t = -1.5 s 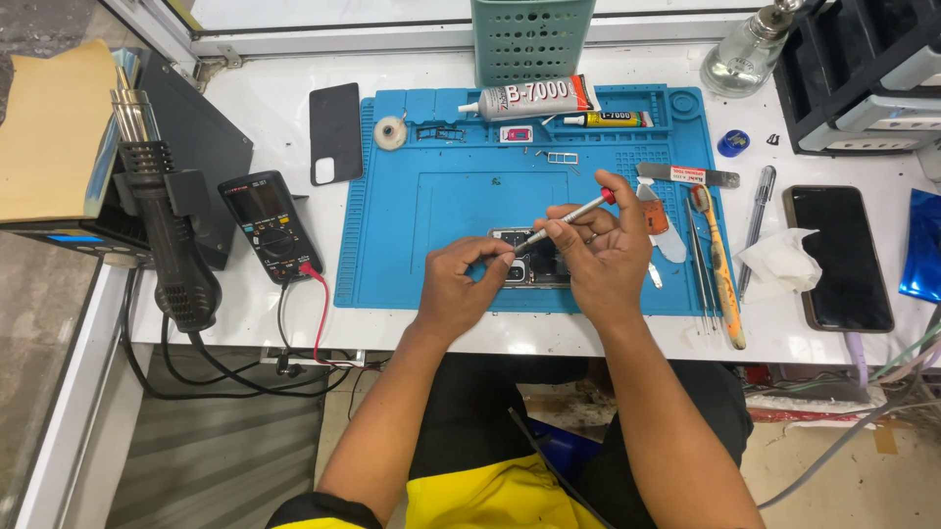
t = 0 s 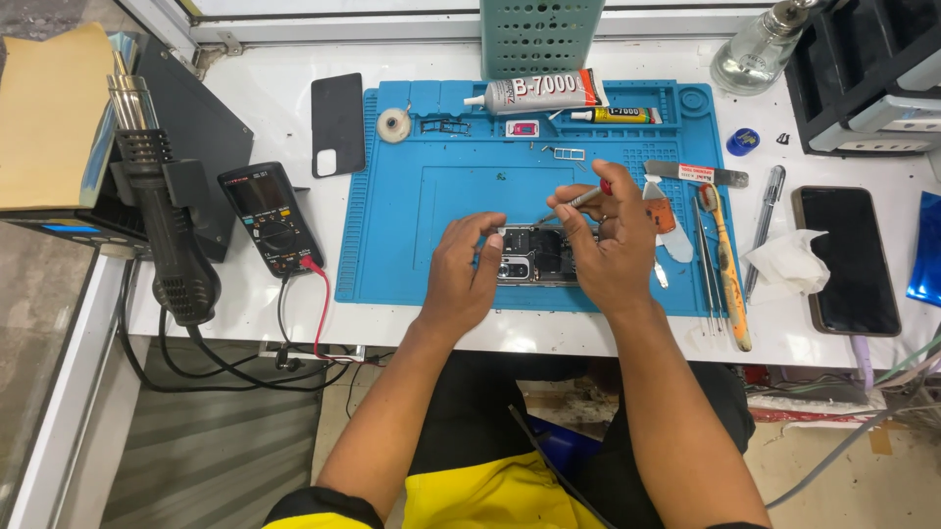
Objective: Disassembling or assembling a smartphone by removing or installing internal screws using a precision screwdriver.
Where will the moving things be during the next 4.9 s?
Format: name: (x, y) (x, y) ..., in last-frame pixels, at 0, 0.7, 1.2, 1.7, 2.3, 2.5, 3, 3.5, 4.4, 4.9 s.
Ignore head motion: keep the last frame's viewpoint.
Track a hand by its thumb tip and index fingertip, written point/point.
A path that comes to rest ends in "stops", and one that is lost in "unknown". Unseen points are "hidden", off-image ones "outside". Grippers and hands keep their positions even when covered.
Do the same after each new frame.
silver precision screwdriver with red cap: (570, 204) (567, 207) (558, 206) (554, 190) (559, 196) (548, 200) (556, 194) (569, 189) (548, 154) (548, 156)
right hand: (564, 209)/(597, 165) (558, 210)/(586, 167) (537, 207)/(555, 168) (553, 185)/(559, 141) (536, 189)/(568, 146) (536, 196)/(544, 152) (543, 193)/(556, 148) (564, 190)/(592, 141) (547, 157)/(581, 124) (548, 154)/(582, 124)

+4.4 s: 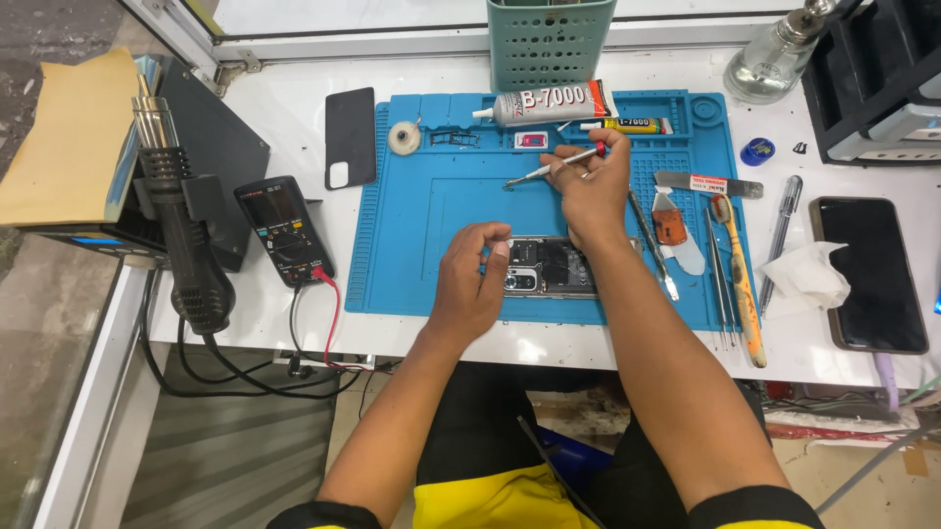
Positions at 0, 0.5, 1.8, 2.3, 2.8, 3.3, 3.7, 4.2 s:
silver precision screwdriver with red cap: (557, 165) (558, 167) (575, 214) stops
left hand: (500, 242)/(509, 234) (500, 241)/(509, 233) (522, 251)/(517, 244) (518, 249)/(523, 240) (513, 247)/(520, 242) (514, 249)/(519, 245) (511, 250)/(517, 248) (504, 241)/(518, 237)
right hand: (556, 168)/(591, 134) (557, 165)/(592, 135) (570, 203)/(610, 176) (572, 205)/(610, 176) (579, 202)/(618, 173) (573, 207)/(618, 170) stops

